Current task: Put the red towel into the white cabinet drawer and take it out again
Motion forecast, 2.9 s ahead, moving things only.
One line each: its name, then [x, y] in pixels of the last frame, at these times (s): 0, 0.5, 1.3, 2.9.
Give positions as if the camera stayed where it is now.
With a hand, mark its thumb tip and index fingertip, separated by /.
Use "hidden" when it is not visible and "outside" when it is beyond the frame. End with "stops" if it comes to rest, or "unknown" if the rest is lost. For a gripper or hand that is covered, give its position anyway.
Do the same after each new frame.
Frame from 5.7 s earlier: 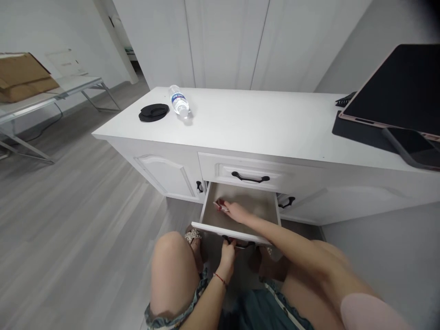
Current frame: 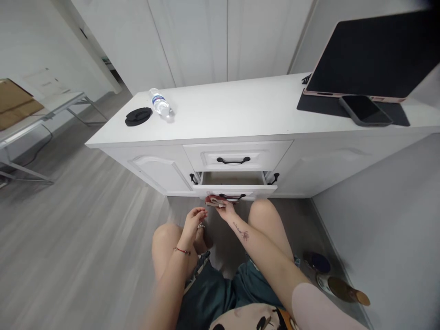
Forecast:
red patterned towel: [233, 195] [207, 194] [266, 195] [247, 212]
white drawer with black handle: [233, 192] [233, 192] [234, 192] [232, 180]
left hand: [206, 211]/[204, 210] [206, 209]/[205, 207] [231, 196]/[229, 198] [243, 195]/[245, 200]

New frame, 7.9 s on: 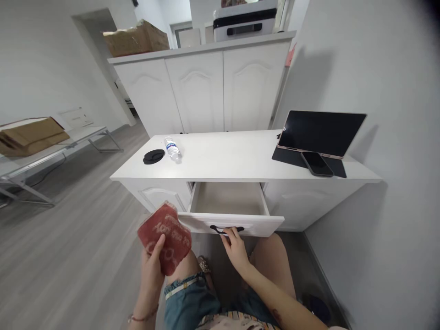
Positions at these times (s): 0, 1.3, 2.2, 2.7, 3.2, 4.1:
red patterned towel: [166, 237] [213, 210] [245, 206] [225, 216] [208, 221] [183, 205]
white drawer with black handle: [228, 226] [228, 239] stops
left hand: [165, 234]/[164, 232] [214, 225]/[218, 212] [237, 215]/[250, 217] [212, 223]/[224, 231] [199, 225]/[208, 229] [174, 221]/[178, 207]
right hand: [224, 236]/[221, 232] [225, 254]/[221, 248] [226, 254]/[221, 248] [225, 253]/[221, 248] [225, 253]/[221, 248] [224, 249]/[221, 245]

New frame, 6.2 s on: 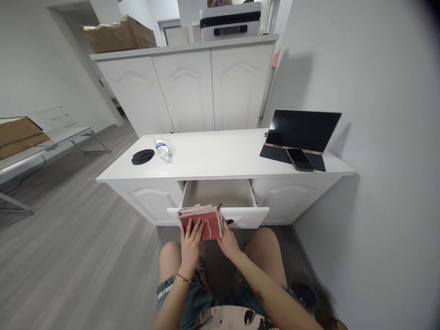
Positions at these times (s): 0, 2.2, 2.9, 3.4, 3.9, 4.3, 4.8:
red patterned towel: [202, 223] hidden [210, 258] [210, 263] [211, 265] [213, 269] [214, 273]
white drawer with black handle: [221, 218] [218, 218] [218, 208] [217, 192] stops
right hand: [217, 231]/[214, 224] [215, 227]/[214, 225] [214, 215]/[214, 213] [214, 197]/[214, 196] [217, 207]/[216, 197] [228, 266]/[220, 266] [228, 278]/[222, 278]

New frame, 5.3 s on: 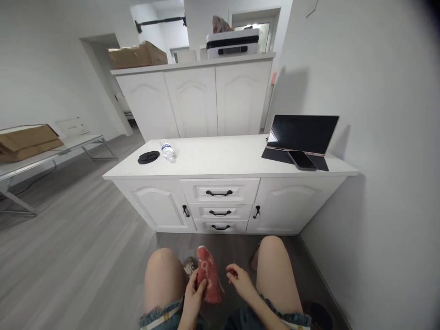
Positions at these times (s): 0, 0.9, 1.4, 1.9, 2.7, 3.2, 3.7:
red patterned towel: [209, 274] [201, 234] [190, 230] [192, 236] [207, 225] hidden hidden
white drawer with black handle: [220, 213] [219, 208] [220, 218] [221, 241] [223, 241] [224, 238] [223, 236]
left hand: [206, 277]/[203, 268] [197, 235]/[196, 233] [186, 234]/[184, 230] [186, 231]/[187, 228] [206, 221]/[206, 218] unknown
right hand: [229, 273]/[225, 271] [221, 224]/[218, 213] [220, 237]/[218, 227] [224, 261]/[216, 254] [222, 267]/[215, 258] stops

